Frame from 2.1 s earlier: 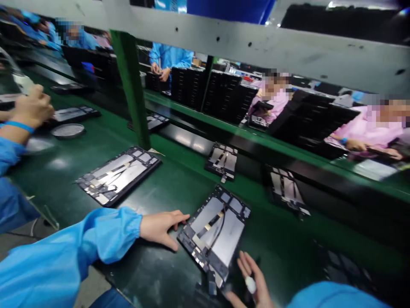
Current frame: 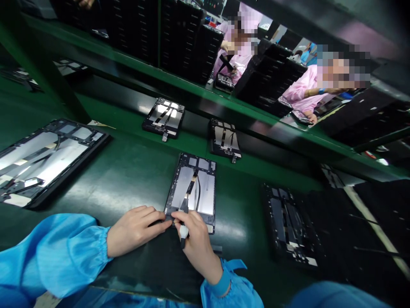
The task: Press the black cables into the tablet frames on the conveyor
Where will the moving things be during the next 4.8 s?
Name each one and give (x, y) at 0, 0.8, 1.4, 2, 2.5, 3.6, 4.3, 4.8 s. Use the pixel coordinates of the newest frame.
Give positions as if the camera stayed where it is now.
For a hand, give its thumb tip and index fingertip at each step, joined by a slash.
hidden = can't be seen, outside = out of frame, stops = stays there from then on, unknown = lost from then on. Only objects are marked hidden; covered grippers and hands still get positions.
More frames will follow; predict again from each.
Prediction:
black tweezers with white wrap: (184, 232) (183, 231) (207, 240) (207, 239) (195, 244) (197, 235) (194, 201) (194, 200)
left hand: (162, 224)/(171, 223) (155, 223)/(170, 221) (159, 224)/(173, 222) (158, 224)/(173, 222) (158, 223)/(171, 224) (148, 267)/(160, 269) (158, 224)/(166, 224) (159, 224)/(166, 224)
right hand: (179, 223)/(169, 217) (179, 222)/(170, 215) (193, 230)/(185, 216) (195, 228)/(192, 231) (183, 236)/(177, 233) (180, 233)/(184, 240) (177, 203)/(184, 207) (177, 202)/(183, 207)

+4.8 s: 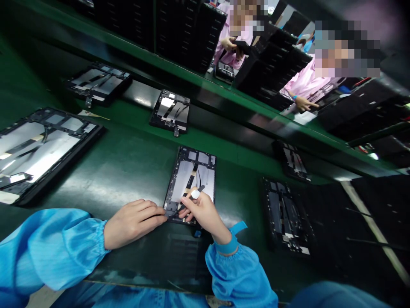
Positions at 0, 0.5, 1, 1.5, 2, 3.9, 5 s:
open tablet frame with black cables: (192, 184) (192, 184) (192, 184) (192, 184) (193, 185) (149, 101) (149, 101)
open tablet frame with black cables: (171, 111) (171, 111) (171, 111) (171, 111) (171, 111) (126, 95) (192, 188)
black tweezers with white wrap: (194, 195) (194, 195) (194, 196) (206, 208) (208, 208) hidden (227, 224)
left hand: (158, 220)/(166, 219) (159, 219)/(166, 219) (153, 220)/(171, 218) (153, 217)/(171, 217) (152, 217)/(173, 216) (112, 89)/(110, 92) (165, 216)/(172, 197)
right hand: (177, 198)/(183, 202) (177, 198)/(183, 202) (177, 198)/(182, 202) (193, 208)/(195, 213) (194, 206)/(197, 211) unknown

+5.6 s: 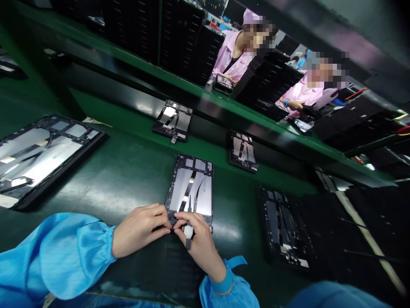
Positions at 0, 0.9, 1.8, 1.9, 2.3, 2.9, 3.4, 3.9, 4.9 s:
black tweezers with white wrap: (188, 232) (186, 232) (209, 240) (208, 241) (195, 248) (180, 254) (203, 231) (195, 202) (199, 205)
left hand: (170, 225)/(169, 229) (153, 228)/(170, 226) (152, 227)/(171, 225) (151, 228)/(170, 226) (154, 228)/(170, 227) (136, 276)/(154, 280) (144, 267)/(158, 270) (156, 229)/(166, 228) (150, 228)/(169, 227)
right hand: (176, 228)/(173, 217) (180, 225)/(173, 213) (196, 229)/(192, 232) (194, 231)/(189, 231) (182, 241)/(176, 238) (164, 257)/(168, 259) (182, 230)/(186, 237) (177, 207)/(185, 208) (184, 207)/(189, 211)

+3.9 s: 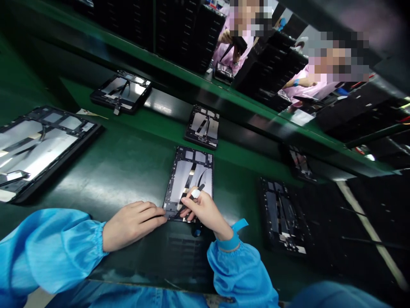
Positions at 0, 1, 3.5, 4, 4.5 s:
open tablet frame with black cables: (203, 126) (203, 126) (160, 114) (154, 132) (177, 200)
black tweezers with white wrap: (195, 194) (199, 197) hidden hidden (210, 217)
left hand: (156, 220)/(166, 219) (150, 220)/(170, 219) (151, 109)/(145, 106) (132, 122)/(134, 127) (147, 210)/(155, 192)

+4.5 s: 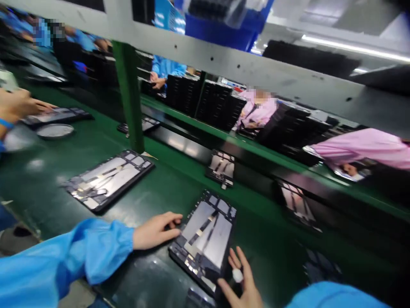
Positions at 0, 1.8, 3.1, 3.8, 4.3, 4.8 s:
open tablet frame with black cables: (206, 238) (217, 225) stops
black tweezers with white wrap: (237, 275) (208, 268) (226, 289) (219, 288) (208, 304) (231, 279)
left hand: (178, 241)/(186, 225) (169, 257)/(192, 253) (176, 256)/(196, 259) (178, 255)/(192, 258) outside (172, 303)/outside
right hand: (218, 281)/(234, 250) (204, 260)/(196, 244) (213, 273)/(208, 274) (206, 276)/(202, 271) (190, 301)/(193, 307) (212, 270)/(215, 283)

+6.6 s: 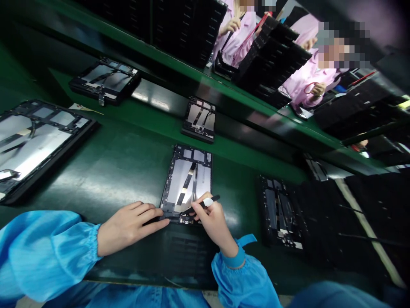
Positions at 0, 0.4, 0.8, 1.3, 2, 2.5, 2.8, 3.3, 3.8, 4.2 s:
open tablet frame with black cables: (188, 182) (188, 182) (188, 182) (189, 183) (217, 165) (210, 115) stops
open tablet frame with black cables: (200, 119) (200, 119) (200, 119) (200, 119) (200, 119) (170, 103) (166, 108) (177, 193) (187, 204) (194, 199)
black tweezers with white wrap: (206, 203) (205, 205) (205, 204) (204, 205) (211, 203) (216, 202) (219, 202) (215, 209) (216, 224) (187, 228)
left hand: (149, 220)/(168, 219) (150, 219)/(168, 219) (148, 220)/(171, 218) (154, 220)/(176, 217) (200, 184)/(207, 178) (162, 101)/(157, 96) (152, 101)/(148, 100) (157, 182)/(154, 168) (160, 201)/(165, 182) (164, 218)/(164, 219)

